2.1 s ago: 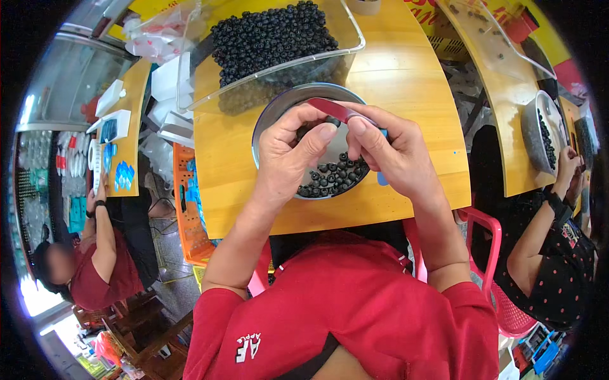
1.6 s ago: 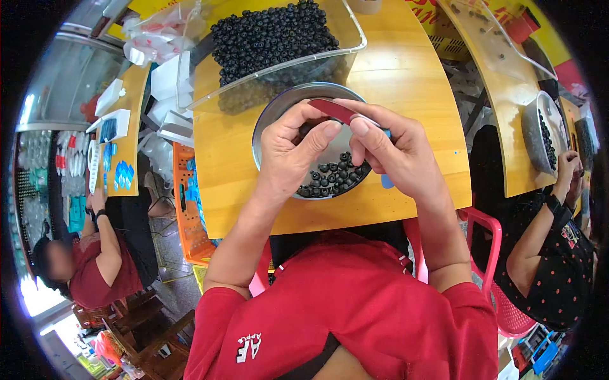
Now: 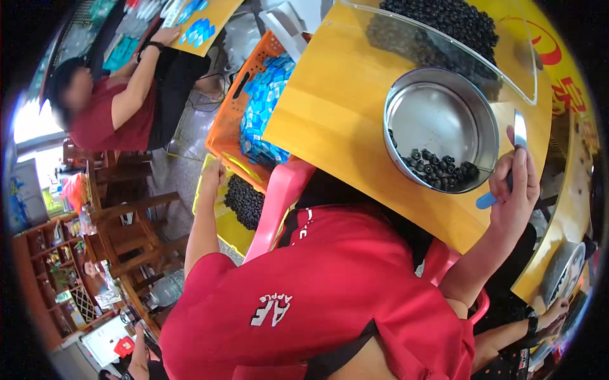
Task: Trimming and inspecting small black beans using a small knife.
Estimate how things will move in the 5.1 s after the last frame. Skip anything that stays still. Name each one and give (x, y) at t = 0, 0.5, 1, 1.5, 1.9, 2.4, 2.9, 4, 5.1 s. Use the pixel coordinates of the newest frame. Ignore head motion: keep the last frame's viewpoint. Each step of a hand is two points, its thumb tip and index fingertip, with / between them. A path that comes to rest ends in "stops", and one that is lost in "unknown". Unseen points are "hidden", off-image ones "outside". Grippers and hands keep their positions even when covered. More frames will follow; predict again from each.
small knife with blue handle: (517, 161) (508, 159) (520, 176) (514, 169) (515, 175) (505, 159) (504, 159) (506, 162) (512, 164)
small black bean: hidden hidden hidden (462, 142) (464, 139) (484, 140) (483, 136) hidden hidden
left hand: (219, 158)/(222, 171) (266, 92)/(267, 86) (464, 166)/(466, 150) (454, 150)/(459, 144) (460, 140)/(468, 135) (483, 149)/(491, 136) (478, 138)/(488, 127) (463, 92)/(469, 100) (490, 146)/(495, 135)
right hand: (520, 152)/(509, 127) (514, 150)/(502, 130) (526, 168)/(513, 148) (521, 160)/(509, 141) (521, 165)/(510, 146) (499, 143)/(496, 122) (502, 146)/(491, 124) (513, 154)/(498, 131) (502, 152)/(503, 130)

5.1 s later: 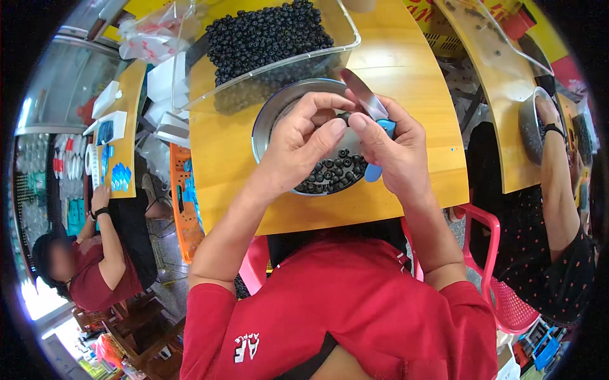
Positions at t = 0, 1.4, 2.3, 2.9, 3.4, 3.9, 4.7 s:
small knife with blue handle: (382, 117) (366, 128) (416, 118) (380, 116) (371, 114) (366, 114) (407, 106)
small black bean: (344, 119) (337, 134) hidden hidden hidden hidden hidden
small black bean: hidden hidden (370, 131) (348, 118) (338, 114) (334, 107) hidden
left hand: (343, 125)/(347, 108) (334, 136)/(336, 124) (366, 138)/(366, 128) (340, 121)/(352, 111) (326, 116)/(345, 109) (320, 108)/(336, 97) (334, 110)/(336, 125)
right hand: (358, 118)/(354, 96) (361, 125)/(341, 123) (414, 106)/(391, 99) (364, 110)/(352, 100) (350, 113)/(343, 96) (368, 108)/(345, 87) (408, 96)/(387, 85)

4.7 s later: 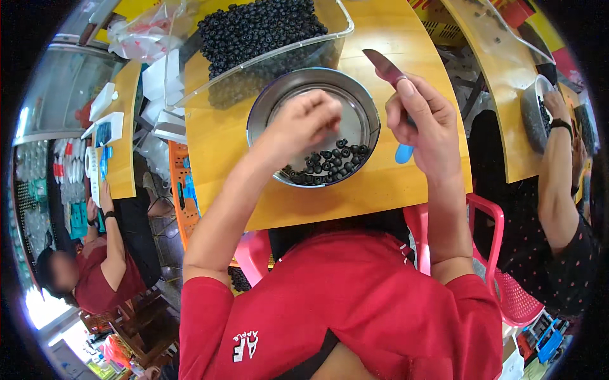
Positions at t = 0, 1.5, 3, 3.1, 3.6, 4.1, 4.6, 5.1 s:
small knife with blue handle: (406, 94) (388, 105) (370, 102) (369, 103) (358, 112) (355, 107) (401, 103) (388, 104)
small black bean: hidden hidden (345, 113) (342, 115) (329, 105) (328, 109) hidden hidden
left hand: (331, 100)/(333, 115) (347, 125)/(347, 110) (339, 127)/(342, 105) (337, 126)/(339, 104) (327, 113)/(332, 100) (322, 117)/(329, 104) (340, 147)/(347, 138) (354, 121)/(351, 109)
right hand: (406, 83)/(384, 73) (368, 98)/(361, 83) (355, 101)/(343, 78) (353, 103)/(343, 80) (360, 104)/(340, 88) (357, 104)/(339, 96) (403, 92)/(380, 80) (384, 97)/(367, 87)

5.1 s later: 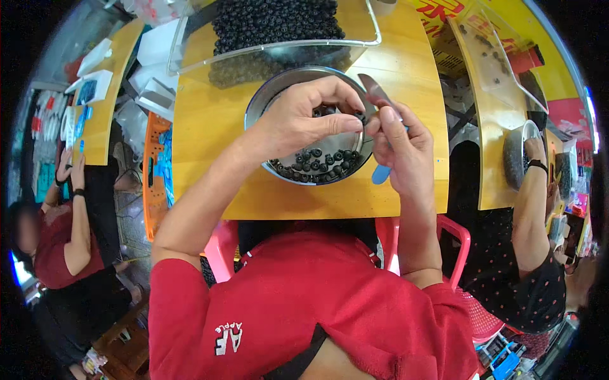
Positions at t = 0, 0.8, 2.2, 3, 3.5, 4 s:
small knife with blue handle: (392, 117) (379, 120) (364, 116) (388, 119) (389, 123) (381, 116)
small black bean: (361, 119) (349, 119) (339, 106) hidden hidden hidden
left hand: (361, 126)/(358, 114) (349, 132)/(354, 114) (328, 108)/(335, 100) (322, 147)/(316, 137) (340, 128)/(341, 119) (351, 119)/(354, 105)
right hand: (391, 110)/(375, 97) (357, 114)/(353, 95) (365, 109)/(344, 91) (393, 109)/(369, 103) (376, 112)/(366, 100) (367, 108)/(359, 91)

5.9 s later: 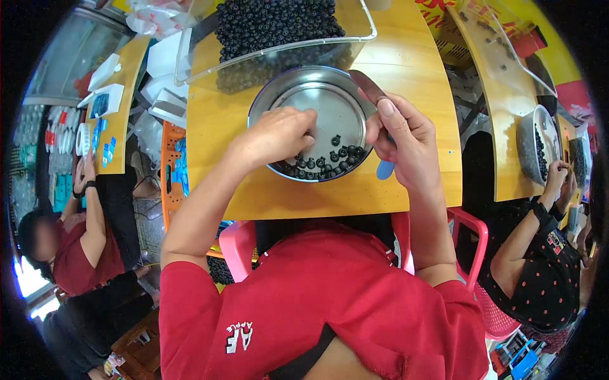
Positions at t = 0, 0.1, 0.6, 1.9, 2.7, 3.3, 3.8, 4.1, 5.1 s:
small knife with blue handle: (386, 112) (383, 112) (380, 117) (384, 107) (371, 114) (372, 112) (370, 112) (366, 112) (368, 104)
small black bean: hidden hidden (349, 107) (353, 105) (345, 105) (345, 106) (343, 105) (331, 102) hidden
left hand: (309, 140)/(306, 129) (330, 128)/(329, 120) (349, 110)/(358, 101) (352, 116)/(352, 100) (340, 108)/(342, 101) (337, 110)/(341, 98) (335, 107)/(340, 95) (314, 102)/(328, 95) (188, 258)/(187, 259)
right hand: (387, 102)/(365, 92) (381, 104)/(363, 92) (362, 110)/(357, 101) (368, 99)/(359, 84) (371, 108)/(351, 88) (375, 105)/(350, 97) (372, 105)/(348, 100) (370, 104)/(343, 99) (371, 92)/(348, 84)

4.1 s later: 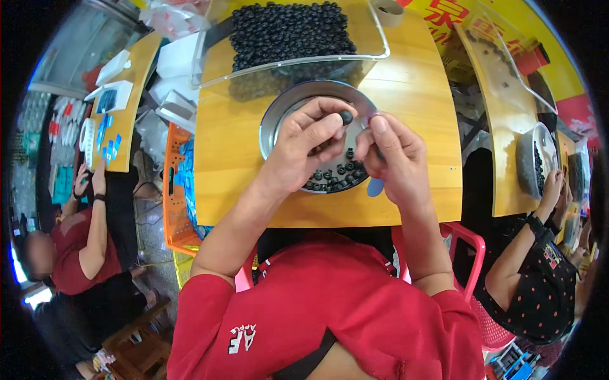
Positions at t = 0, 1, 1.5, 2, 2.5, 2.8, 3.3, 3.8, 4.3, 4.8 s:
small knife with blue handle: (378, 128) (379, 120) (390, 129) (384, 128) (392, 126) (388, 124) (388, 124) (377, 124) (378, 123) (409, 123)
left hand: (330, 116)/(343, 110) (187, 260)/(185, 261) (300, 168)/(309, 160) (313, 157)/(318, 149) (347, 133)/(352, 122) (355, 135)/(362, 117) (352, 133)/(359, 117) (352, 124)/(351, 111) (346, 121)/(353, 107) (348, 149)/(356, 143)
right hand: (382, 120)/(356, 114) (383, 109)/(360, 100) (393, 117)/(370, 109) (388, 117)/(367, 118) (371, 120)/(369, 106) (368, 121)/(362, 108) (374, 116)/(361, 105) (379, 120)/(359, 102) (381, 115)/(359, 109) (413, 113)/(391, 99)

